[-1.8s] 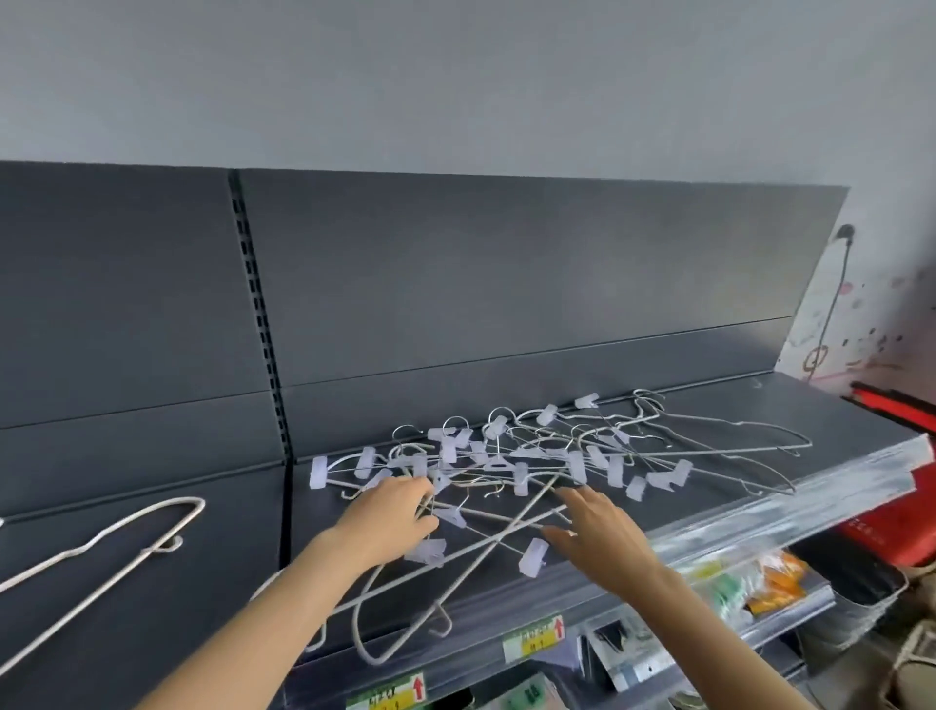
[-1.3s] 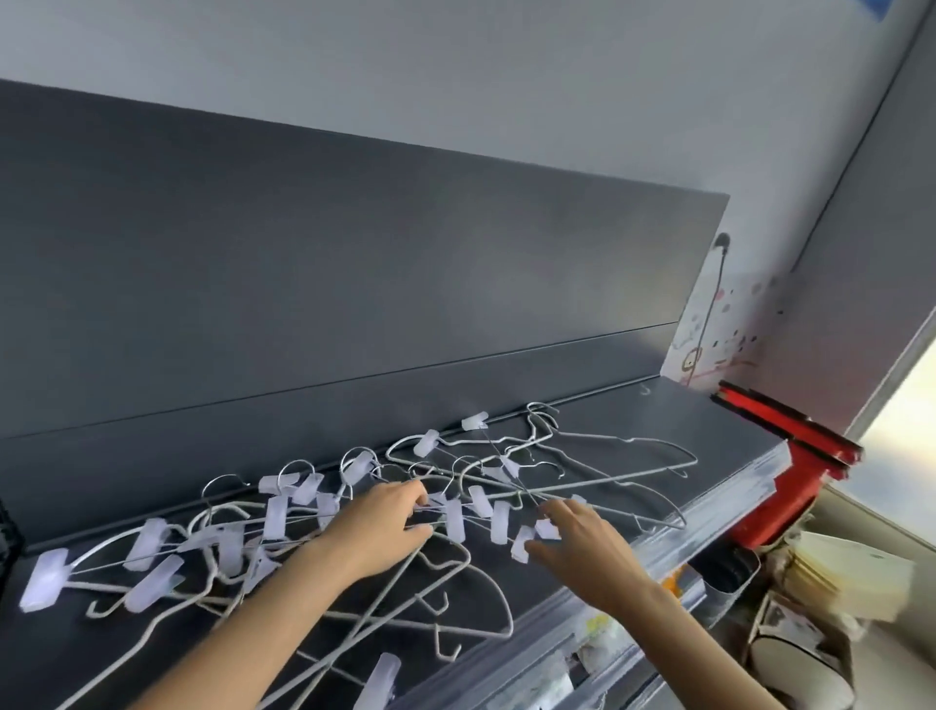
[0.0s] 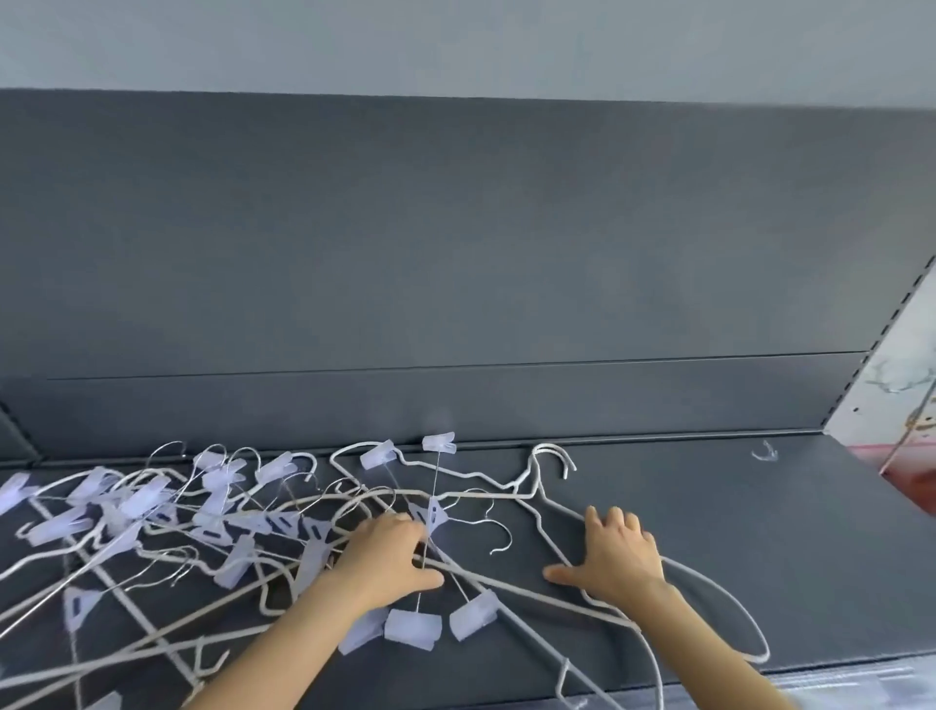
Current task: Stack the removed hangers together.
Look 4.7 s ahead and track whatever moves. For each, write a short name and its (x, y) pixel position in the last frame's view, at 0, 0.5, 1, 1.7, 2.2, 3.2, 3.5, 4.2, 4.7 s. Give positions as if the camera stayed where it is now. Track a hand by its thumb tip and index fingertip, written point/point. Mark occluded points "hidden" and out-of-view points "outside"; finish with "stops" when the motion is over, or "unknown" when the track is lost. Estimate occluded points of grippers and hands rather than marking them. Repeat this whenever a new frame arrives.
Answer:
white wire hanger: (505, 549) (554, 495) (590, 449) (603, 420) (588, 385) (615, 407) (655, 387) (533, 439) (257, 557)
beige wire hanger: (534, 545) (573, 516) (617, 473) (628, 447) (609, 415) (631, 441) (671, 420) (552, 461) (330, 530)
metal hanger with translucent clips: (431, 520) (429, 469) (414, 449) (425, 515) (453, 543) stops
metal hanger with translucent clips: (420, 520) (449, 516) (486, 493) (490, 496) (490, 496) (536, 478) (504, 492) (489, 493) hidden
left hand: (439, 561)/(428, 529) (393, 491)/(399, 497) (377, 477)/(379, 485) (376, 501)/(382, 511) (460, 446)/(466, 446) (531, 461)/(535, 468) (494, 472)/(500, 486) (447, 428)/(427, 390) (119, 524)/(141, 496)
right hand: (542, 559)/(589, 516) (636, 502)/(617, 502) (685, 458)/(668, 447) (691, 424)/(677, 414) (674, 403)/(659, 388) (701, 428)/(685, 416) (744, 408)/(729, 389) (627, 441)/(624, 459) (386, 475)/(391, 493)

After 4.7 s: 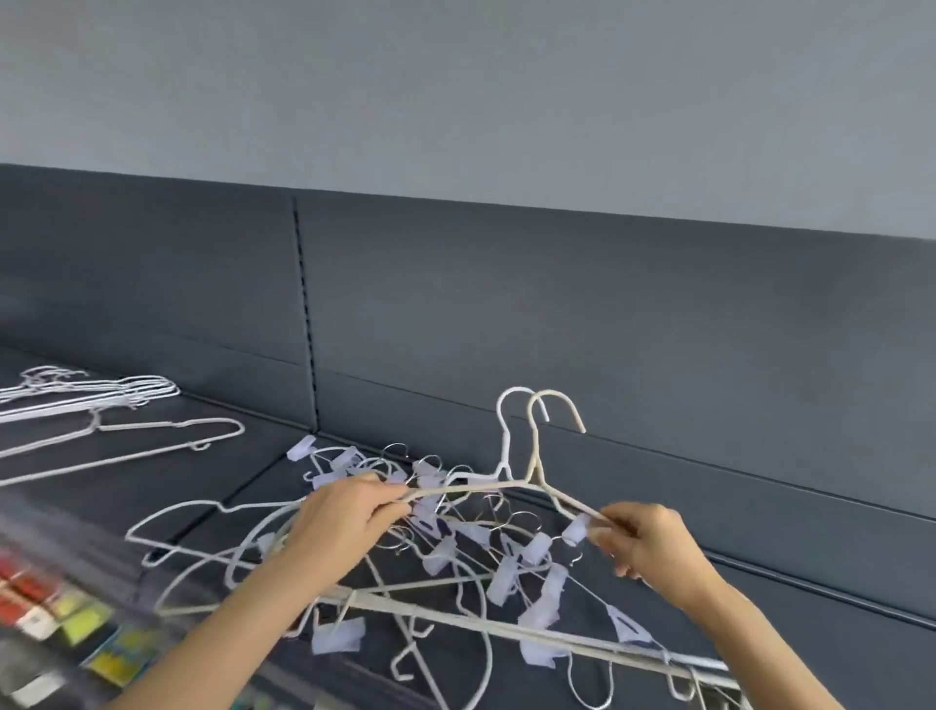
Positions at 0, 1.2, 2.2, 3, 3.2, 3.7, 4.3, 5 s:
white wire hanger: (497, 556) (73, 490) (107, 446) (39, 402) (35, 402) (146, 386) stops
beige wire hanger: (524, 562) (109, 488) (121, 471) (121, 471) (121, 471) (89, 439) (53, 437) (153, 411)
left hand: (414, 492)/(423, 478) outside outside/(2, 409) outside outside outside outside (94, 474)/(130, 450)
right hand: (596, 530)/(602, 548) (129, 434)/(117, 445) (149, 399)/(144, 400) (122, 377)/(136, 363) (112, 381)/(129, 363) (147, 437)/(172, 386) (165, 455)/(183, 413) (195, 490)/(237, 466)

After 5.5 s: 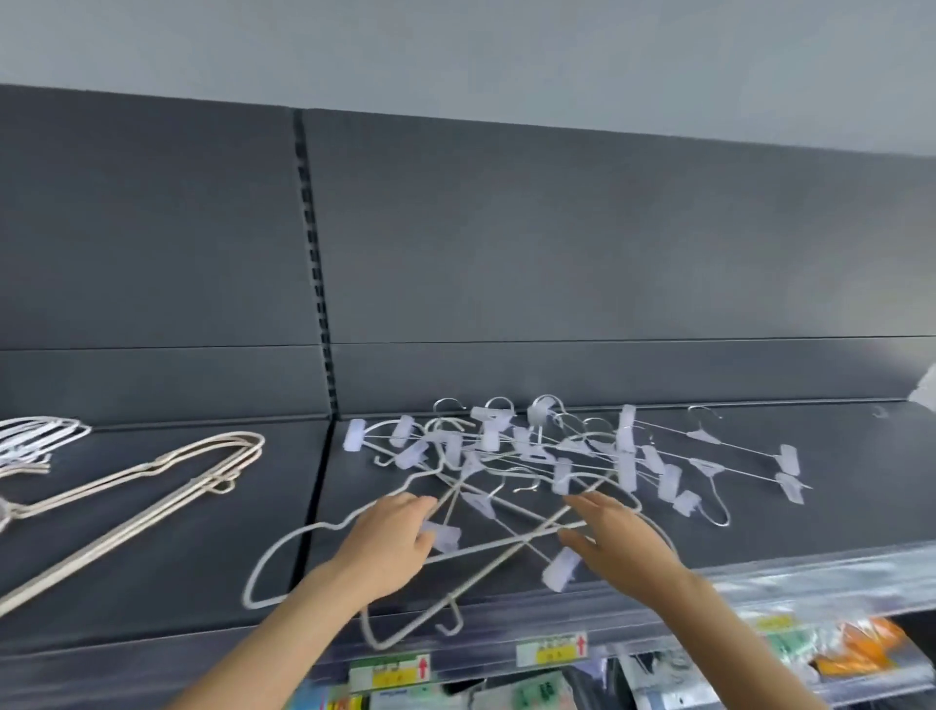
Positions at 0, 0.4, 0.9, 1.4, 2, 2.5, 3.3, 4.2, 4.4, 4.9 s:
white wire hanger: (439, 524) (439, 524) (439, 524) (439, 524) (439, 524) (439, 524) (439, 524) (472, 490) (478, 501) (478, 501)
bunch of clip hangers: (512, 447) (512, 447) (512, 447) (512, 447) (614, 404) (658, 421) (741, 415) stops
metal hanger with translucent clips: hidden hidden hidden hidden (646, 470) (646, 470) (624, 446) (643, 455) stops
metal hanger with translucent clips: hidden hidden hidden hidden (510, 431) (530, 444) (478, 435) (486, 420) (491, 393) (591, 410)
left hand: (430, 516)/(436, 483) (554, 498)/(549, 471) (532, 440)/(532, 424) (489, 478)/(465, 453) (458, 451)/(476, 455) (477, 455)/(476, 447) (425, 461)/(431, 453) (424, 444)/(438, 447) (432, 429)/(437, 444) (515, 417)/(510, 388)
right hand: (557, 520)/(558, 483) (671, 522)/(665, 490) (659, 453)/(649, 444) (555, 467)/(552, 444) (639, 427)/(636, 429) (678, 439)/(656, 417) (602, 432)/(603, 442) (552, 427)/(551, 431) (560, 422)/(549, 417) (594, 416)/(571, 411)

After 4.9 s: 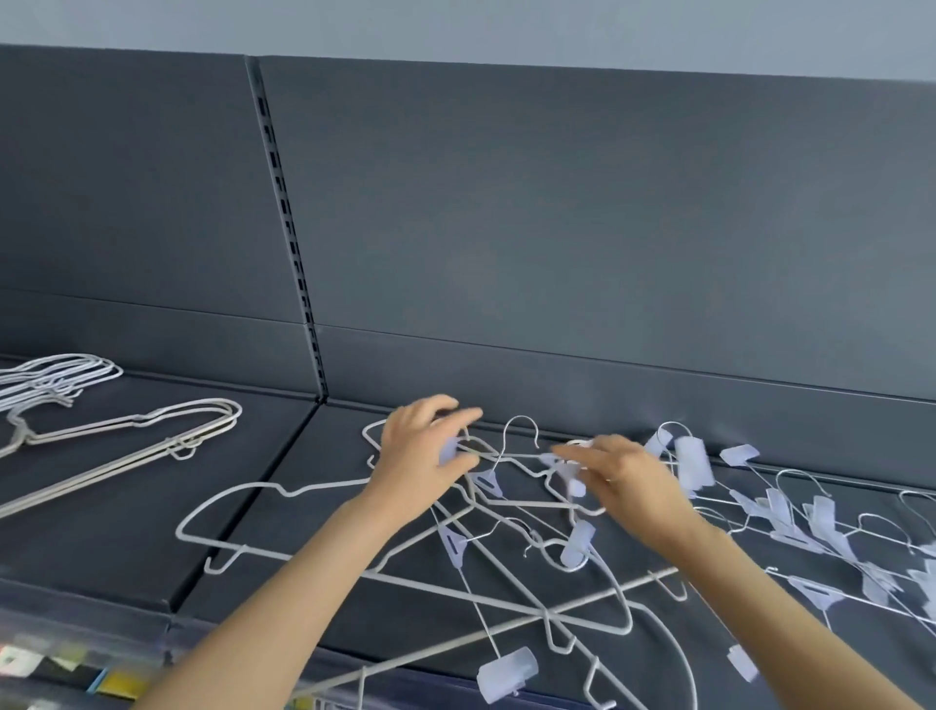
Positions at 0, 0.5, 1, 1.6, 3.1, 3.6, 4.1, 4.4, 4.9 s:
white wire hanger: (409, 534) (409, 534) (441, 500) (605, 502) (556, 444) (541, 457) (525, 455) (495, 470) (232, 459)
beige wire hanger: (475, 571) (475, 571) (475, 571) (475, 571) (430, 458) (422, 496) (418, 515) stops
metal hanger with translucent clips: (563, 461) (696, 494) (716, 511) (716, 511) hidden hidden hidden hidden hidden
metal hanger with translucent clips: (453, 545) (453, 545) (453, 545) (453, 545) (446, 512) (431, 534) stops
left hand: (471, 447)/(476, 410) (381, 473)/(392, 480) (402, 430)/(409, 448) (381, 529)/(389, 539) (347, 422)/(355, 419) (344, 452)/(353, 434) (385, 482)/(367, 505) (385, 514)/(356, 395) (184, 526)/(168, 402)
right hand: (579, 466)/(552, 452) (678, 485)/(656, 465) (555, 467)/(547, 481) (703, 487)/(685, 490) (640, 466)/(634, 470) (615, 466)/(609, 478) (601, 452)/(597, 468) (571, 450)/(567, 470) (395, 416)/(384, 433)

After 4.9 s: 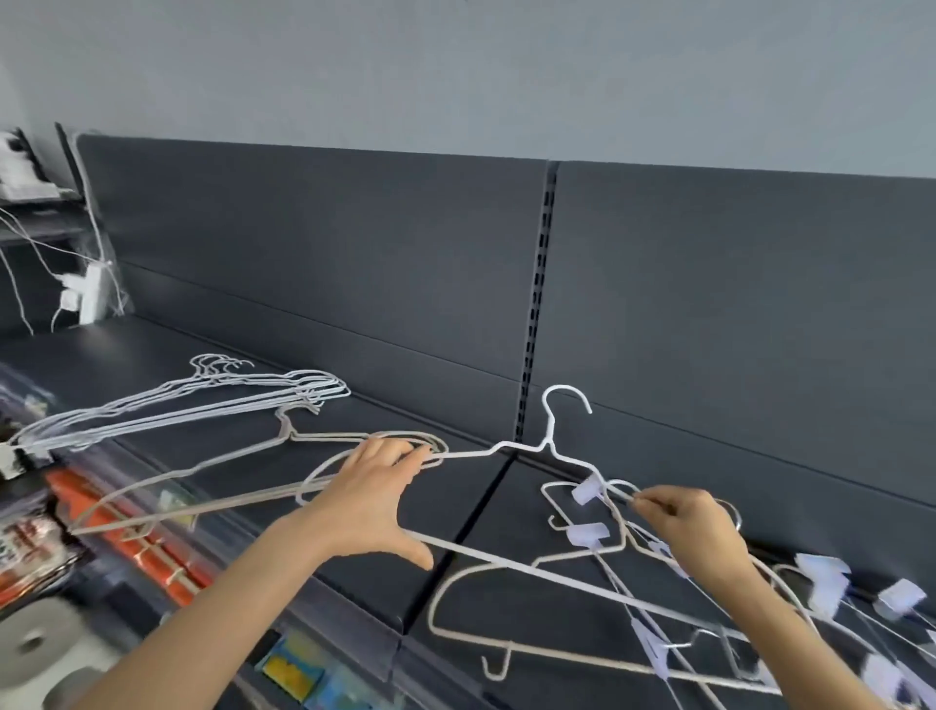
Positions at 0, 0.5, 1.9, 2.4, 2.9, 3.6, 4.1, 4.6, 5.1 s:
white wire hanger: (541, 512) (253, 418) (336, 388) stops
beige wire hanger: (614, 608) (614, 608) (614, 608) (614, 608) (614, 608) (607, 606) (612, 602) (621, 601) (638, 600)
metal hanger with translucent clips: (651, 644) (651, 644) (651, 644) (651, 644) (651, 644) (651, 644) (651, 644) (647, 626) (692, 622)
left hand: (441, 555)/(433, 436) (184, 468)/(193, 397) (330, 436)/(340, 416) (559, 548)/(562, 532) (643, 594)/(625, 586) (759, 673)/(752, 671) (752, 669)/(742, 671) (565, 543)/(560, 529) (569, 537)/(572, 545)
right hand: (631, 498)/(622, 513) (357, 406)/(350, 414) (421, 461)/(441, 432) (699, 620)/(701, 589) outside outside outside (657, 627)/(673, 640) (727, 651)/(724, 649)

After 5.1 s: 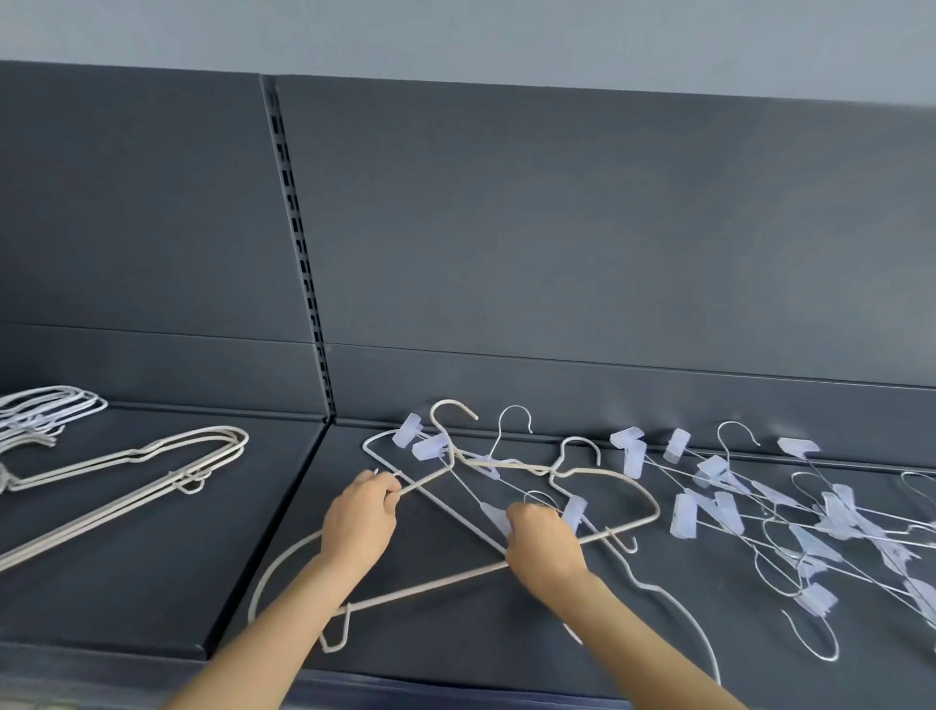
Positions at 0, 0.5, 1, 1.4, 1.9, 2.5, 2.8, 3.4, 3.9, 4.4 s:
beige wire hanger: (453, 520) (466, 514) (461, 537) (425, 539) (432, 548) (520, 527) (523, 535) (430, 518) (301, 520) (10, 489)
white wire hanger: (538, 534) (538, 534) (538, 534) (538, 534) (538, 534) (540, 532) (540, 536) (449, 518) (317, 515) outside
metal hanger with translucent clips: (497, 521) (612, 430) (735, 496) (728, 506) (728, 506) (728, 506) (728, 506) hidden hidden hidden
metal hanger with translucent clips: (484, 466) (484, 466) (484, 466) (484, 466) (479, 464) (687, 487) (686, 489) (686, 489) hidden hidden
left hand: (388, 486)/(394, 491) (395, 478)/(408, 480) (389, 491)/(404, 496) (349, 488)/(360, 496) (359, 488)/(370, 496) (460, 449)/(467, 459) (468, 455)/(472, 456) (331, 481)/(328, 487) (128, 524)/(138, 531) outside
right hand: (528, 532)/(520, 534) (643, 452)/(613, 438) (739, 531)/(721, 499) (589, 512)/(610, 532) (548, 500)/(538, 508) (757, 547)/(752, 526) (607, 546)/(622, 538) (536, 478)/(538, 482) (393, 456)/(413, 475) (87, 418)/(76, 433)

